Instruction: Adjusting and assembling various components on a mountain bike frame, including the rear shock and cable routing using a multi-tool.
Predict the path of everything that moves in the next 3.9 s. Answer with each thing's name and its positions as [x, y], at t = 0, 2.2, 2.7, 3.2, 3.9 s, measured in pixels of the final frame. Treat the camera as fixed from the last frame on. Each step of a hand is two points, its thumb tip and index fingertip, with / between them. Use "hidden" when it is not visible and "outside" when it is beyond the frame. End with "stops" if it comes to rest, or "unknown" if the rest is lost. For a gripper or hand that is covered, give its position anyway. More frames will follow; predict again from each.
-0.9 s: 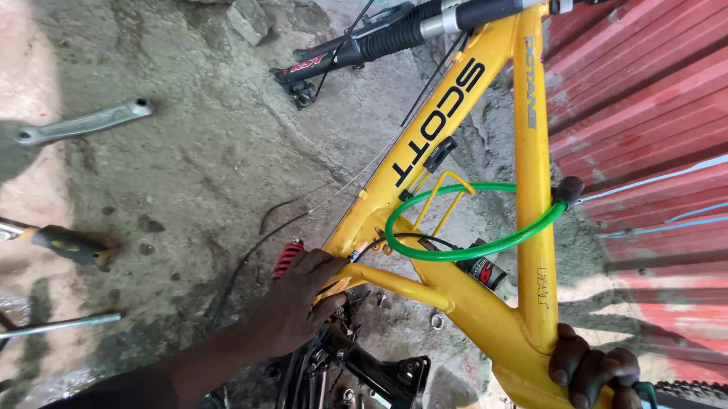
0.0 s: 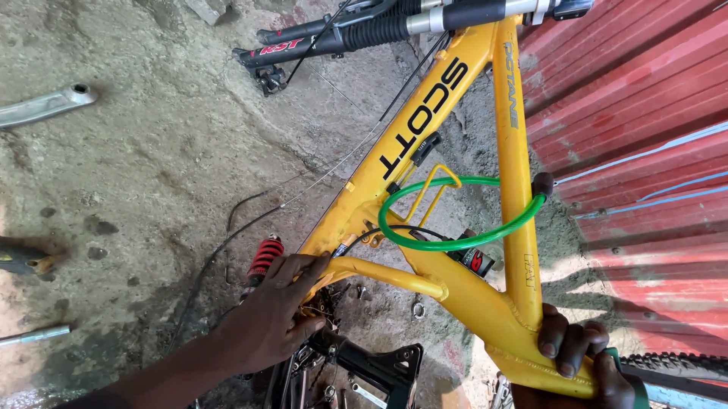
yellow Scott bike frame: [430, 264] hidden hidden [453, 303] [513, 311]

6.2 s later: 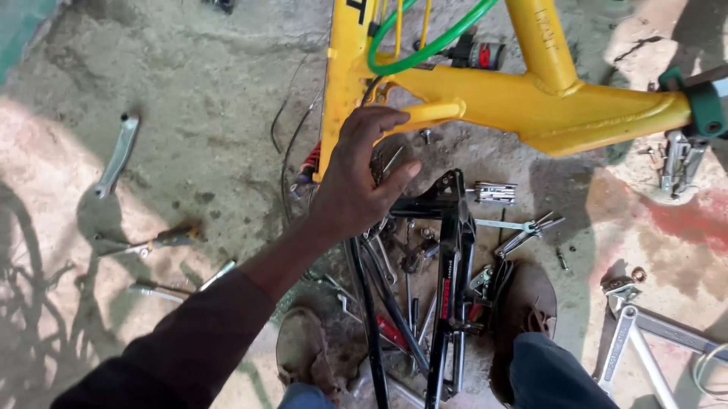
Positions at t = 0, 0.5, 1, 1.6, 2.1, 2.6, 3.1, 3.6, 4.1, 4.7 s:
yellow Scott bike frame: [455, 89] [474, 101] [463, 106] [445, 113] [458, 101] stops
black folding multi-tool: [495, 193] [495, 193] [513, 211] [531, 231] [412, 183] [348, 228] [376, 234] [392, 225] [388, 226] [390, 234]
left hand: [415, 164]/[405, 121] [447, 136]/[443, 96] [445, 128]/[441, 95] [451, 150]/[430, 120] [360, 194]/[394, 156] [329, 209]/[356, 197] [365, 199]/[401, 191] [367, 192]/[416, 179] [387, 231]/[382, 190] [373, 199]/[412, 186]

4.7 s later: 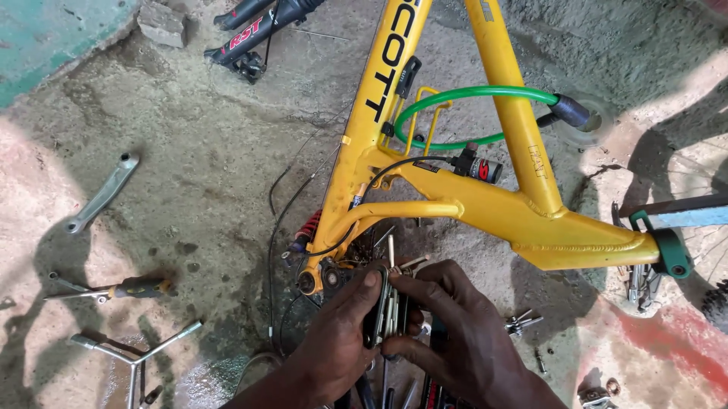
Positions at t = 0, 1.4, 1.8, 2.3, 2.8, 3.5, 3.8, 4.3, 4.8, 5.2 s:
black folding multi-tool: [384, 309] [401, 321] [403, 330] [400, 322] [411, 334] [418, 338] [407, 334] [411, 311] [403, 302] [392, 309]
left hand: [373, 272]/[409, 264] [394, 278]/[410, 301] [401, 285]/[431, 296] [389, 282]/[414, 291] [407, 295]/[438, 302] [410, 296]/[427, 338] [407, 296]/[425, 315] [391, 298]/[401, 313] [377, 289]/[401, 291] [360, 281]/[394, 304]
right hand: [385, 350]/[392, 281] [425, 287]/[421, 291] [434, 274]/[413, 304] [400, 340]/[423, 249] [440, 284]/[431, 293] [441, 277]/[438, 308] [429, 288]/[430, 311] [428, 299]/[424, 301] [431, 298]/[417, 301] [420, 301]/[413, 311]

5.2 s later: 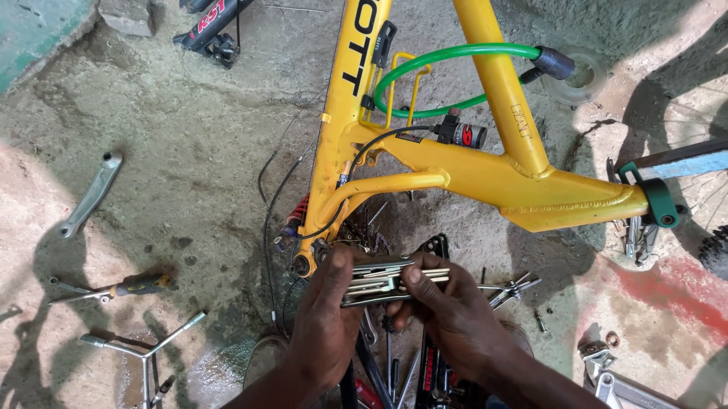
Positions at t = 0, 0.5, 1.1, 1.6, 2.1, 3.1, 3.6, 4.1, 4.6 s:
black folding multi-tool: [378, 283] [372, 295] [372, 277] [346, 257] [348, 276] [354, 300] [353, 298] [359, 309] [358, 304]
left hand: [342, 258]/[379, 278] [346, 249]/[408, 279] [359, 251]/[395, 258] [320, 232]/[375, 226] [334, 285]/[364, 268] [337, 276]/[376, 275] [341, 292]/[346, 256] [369, 263]/[393, 248] [365, 253]/[387, 246]
right hand: [406, 273]/[400, 283] [394, 279]/[406, 262] [365, 314]/[383, 273] [350, 373]/[353, 318] [371, 302]/[366, 290] [353, 332]/[363, 292] [347, 338]/[360, 286] [362, 339]/[367, 281] [353, 331]/[386, 303]

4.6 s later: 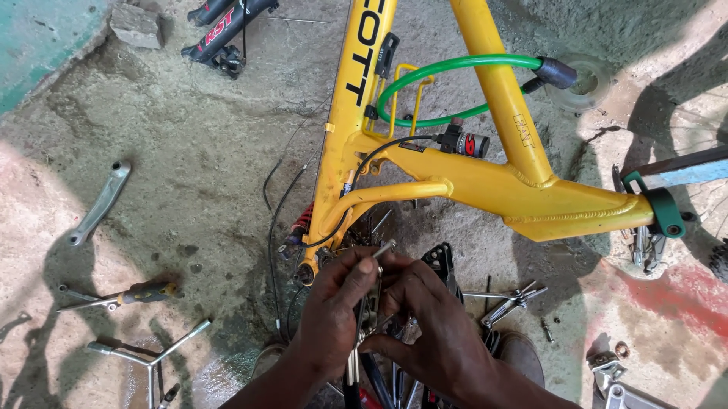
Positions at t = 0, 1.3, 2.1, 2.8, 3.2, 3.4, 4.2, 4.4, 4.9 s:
black folding multi-tool: [366, 316] [353, 311] [415, 367] [356, 320] [358, 322] [360, 321] [393, 305] [398, 301] [398, 314]
silver folding hex key set: [511, 304] [511, 304] [511, 304] [507, 307] [539, 302] [539, 322] [455, 336] [453, 333] [470, 353]
left hand: [372, 264]/[395, 257] [356, 247]/[342, 267] [419, 352]/[415, 353] [342, 266]/[353, 257] [365, 283]/[370, 280] [389, 301]/[372, 291] [435, 308]/[419, 278] [435, 312]/[415, 279] [432, 323]/[419, 284]
right hand: [361, 343]/[394, 315] [355, 356]/[358, 320] [447, 349]/[440, 353] [528, 287]/[536, 290] [565, 262]/[539, 266] [545, 276]/[533, 279] [453, 294]/[453, 294] [445, 300]/[440, 303] [454, 284]/[445, 285]

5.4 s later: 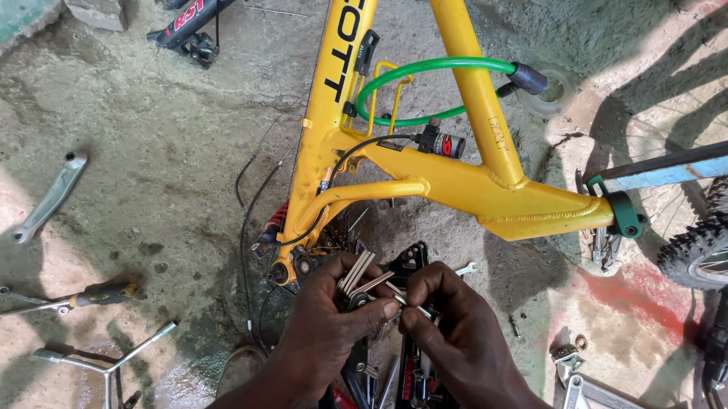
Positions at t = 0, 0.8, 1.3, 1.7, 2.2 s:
black folding multi-tool: [361, 307] [359, 292] [360, 314] [353, 343] [344, 313]
silver folding hex key set: [423, 318] [411, 338] [424, 338] [408, 315] [505, 301]
left hand: [396, 306]/[378, 278] [385, 304]/[381, 290] [398, 327]/[390, 311] [377, 296]/[375, 304] [354, 304]/[358, 279]
right hand: [406, 310]/[413, 309] [391, 345]/[400, 337] [416, 299]/[416, 301] [412, 334]/[396, 307] [542, 237]/[507, 238]

